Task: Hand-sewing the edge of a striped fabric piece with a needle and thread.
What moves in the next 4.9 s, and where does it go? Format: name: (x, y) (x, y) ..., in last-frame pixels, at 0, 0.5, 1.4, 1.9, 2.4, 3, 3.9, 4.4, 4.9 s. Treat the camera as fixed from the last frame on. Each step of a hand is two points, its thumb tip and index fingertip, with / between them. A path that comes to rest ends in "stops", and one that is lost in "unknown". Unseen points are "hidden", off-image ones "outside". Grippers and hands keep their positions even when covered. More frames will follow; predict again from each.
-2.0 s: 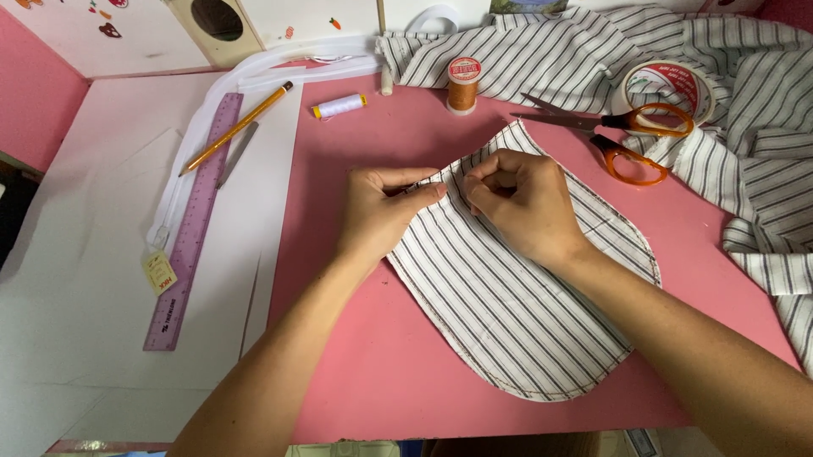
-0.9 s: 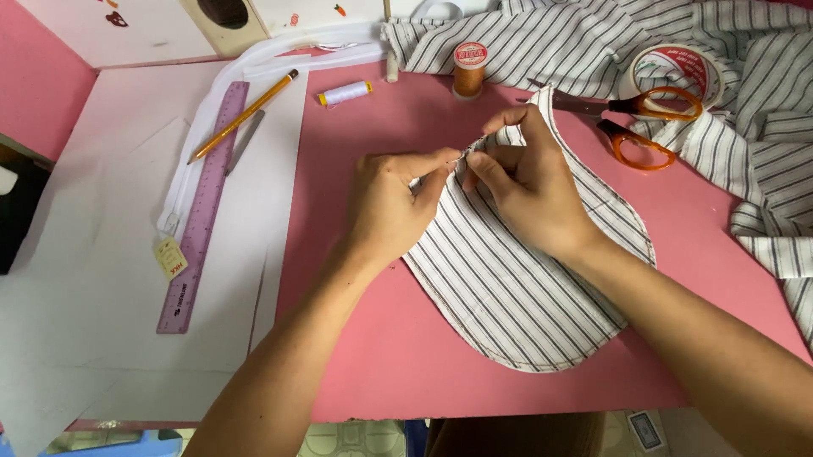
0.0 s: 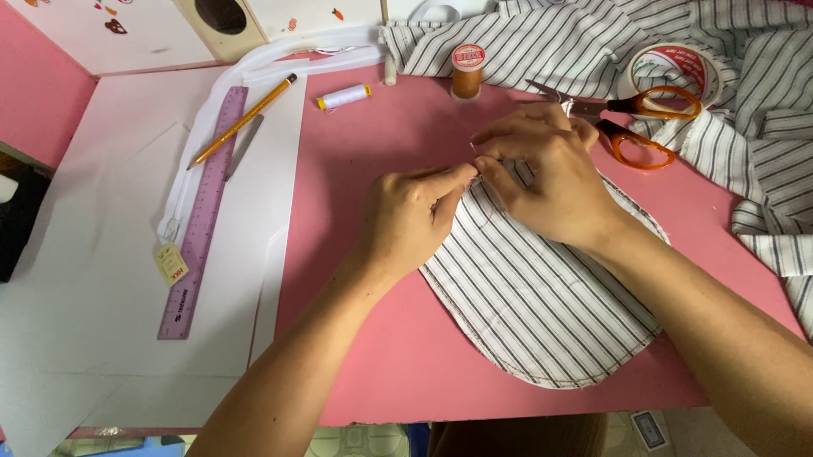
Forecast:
rounded striped fabric piece: (544, 270) (551, 284) (519, 308) (508, 297) (529, 252) (533, 259) (539, 266) (546, 267) (538, 263)
sewing needle with thread: (474, 149) (584, 72) (497, 121) (491, 137) (477, 158) (469, 168) (466, 177) (466, 171) (456, 170)
left hand: (464, 177)/(476, 168) (473, 184)/(488, 183) (465, 190)/(468, 184) (448, 179)/(462, 190) (444, 161)/(445, 145) (454, 165)/(450, 152) (462, 176)/(452, 154) (471, 179)/(467, 160) (449, 177)/(453, 171)
right hand: (478, 164)/(475, 167) (602, 68)/(583, 92) (504, 127)/(503, 126) (507, 141)/(498, 136) (486, 162)/(492, 160) (484, 170)/(486, 171) (480, 175)/(483, 183) (478, 170)/(480, 182) (467, 179)/(467, 178)

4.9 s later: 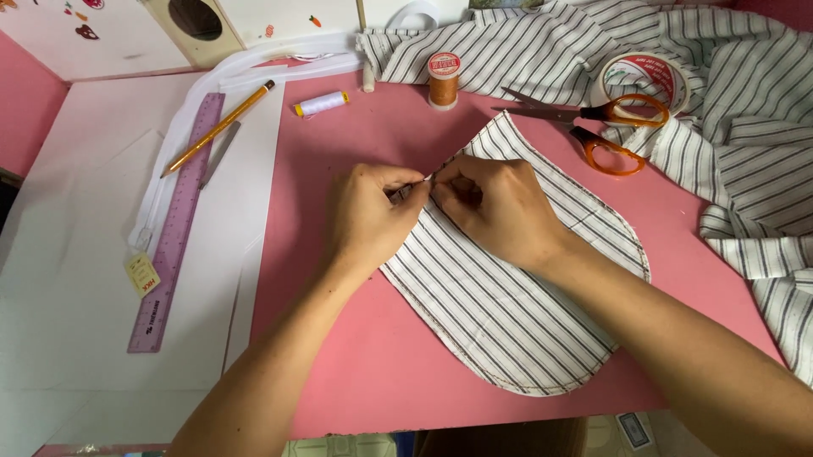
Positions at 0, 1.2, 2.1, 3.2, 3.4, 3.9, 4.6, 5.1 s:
rounded striped fabric piece: (511, 273) (502, 268) (501, 268) (496, 278) (494, 280) (497, 280) (505, 289) (499, 287)
sewing needle with thread: (429, 180) hidden (444, 177) (441, 167) (441, 171) (442, 178) (444, 182) (439, 178)
left hand: (423, 187)/(427, 181) (424, 184)/(440, 190) (423, 178)/(436, 191) (434, 177)/(431, 194) (431, 176)/(432, 194) (427, 178)/(429, 193) (431, 182)/(432, 197) (427, 180)/(433, 185)
right hand: (440, 190)/(440, 188) (474, 136)/(462, 141) (473, 178)/(449, 172) (440, 174)/(441, 166) (441, 175)/(442, 167) (441, 166)/(442, 155) (444, 176)/(434, 175) (456, 186)/(438, 180)

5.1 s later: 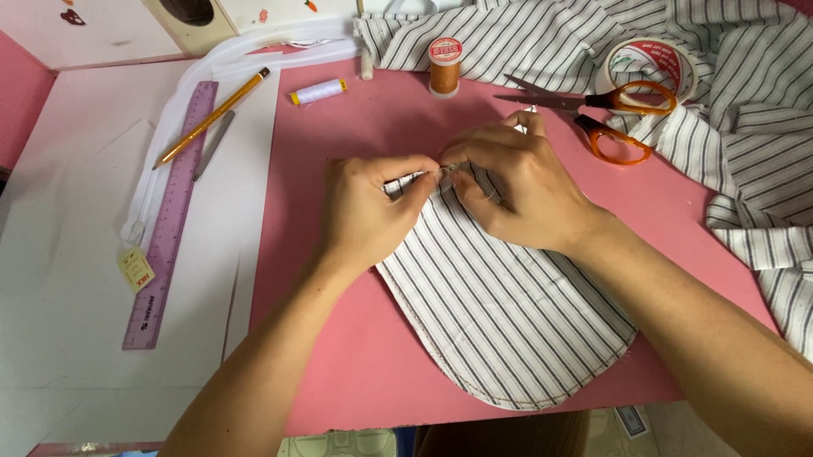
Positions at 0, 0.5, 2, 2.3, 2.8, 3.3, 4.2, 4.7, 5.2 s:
rounded striped fabric piece: (506, 279) (498, 279) (481, 249) (499, 256) (498, 256) (517, 256) (518, 256) (520, 259) (501, 239)
sewing needle with thread: (443, 168) (434, 151) (416, 194) (430, 163) (468, 105) (442, 155) (442, 161) (436, 166) (501, 93)
left hand: (431, 170)/(437, 175) (430, 166)/(427, 156) (404, 155)/(408, 158) (412, 165)/(398, 188) (431, 164)/(428, 164) (440, 179)/(430, 162) (444, 177)/(434, 159) (430, 175)/(429, 160) (421, 167)/(440, 161)
right hand: (461, 176)/(443, 170) (470, 158)/(430, 158) (430, 197)/(420, 203) (442, 164)/(429, 162) (478, 117)/(473, 119) (449, 157)/(451, 167) (453, 161)/(450, 172) (448, 164)/(446, 178) (510, 90)/(506, 88)

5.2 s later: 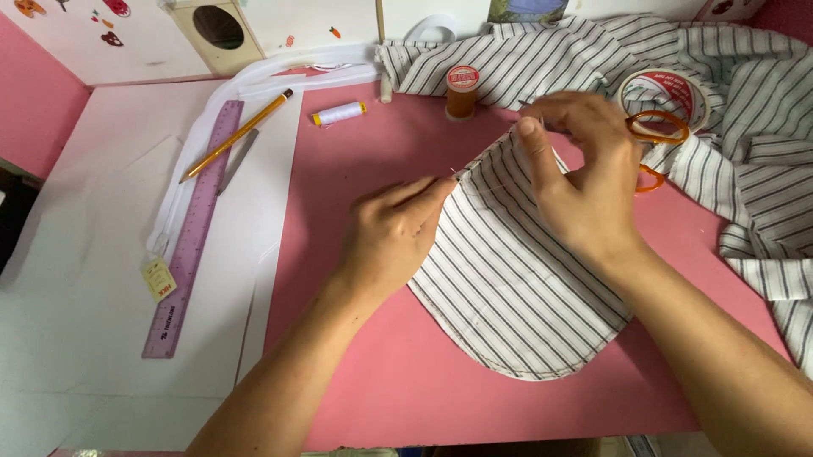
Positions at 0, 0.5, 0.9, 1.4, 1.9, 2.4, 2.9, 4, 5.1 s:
rounded striped fabric piece: (514, 260) (537, 294) (539, 304) (520, 300) (525, 301) (516, 299) (508, 298) (511, 300) (514, 297)
sewing needle with thread: (518, 121) (496, 153) (481, 156) (482, 165) (549, 94) (595, 89) (460, 189) (456, 194) (460, 176)
left hand: (439, 188)/(457, 183) (462, 199)/(476, 208) (457, 205)/(467, 210) (458, 198)/(473, 195) (457, 201)/(460, 208) (447, 195)/(446, 186) (440, 189)/(440, 178) (441, 197)/(440, 179) (442, 204)/(443, 194)
right hand: (527, 119)/(524, 116) (505, 145)/(502, 160) (498, 141)/(490, 168) (476, 160)/(467, 184) (551, 103)/(538, 119) (606, 110)/(575, 93) (473, 203)/(471, 204) (472, 203)/(466, 208) (479, 182)/(468, 175)

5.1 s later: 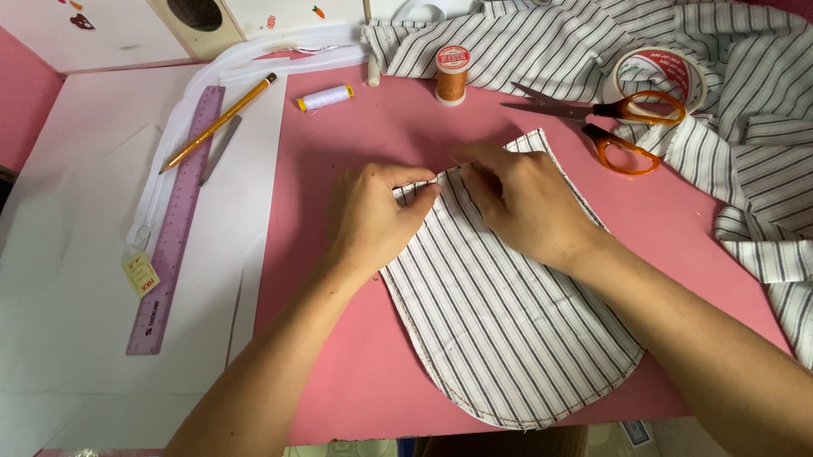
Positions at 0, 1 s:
rounded striped fabric piece: (508, 286) (523, 314)
sewing needle with thread: (451, 163) (455, 184)
left hand: (433, 192)/(434, 182) (442, 212)/(449, 194)
right hand: (470, 168)/(459, 161) (479, 172)/(466, 180)

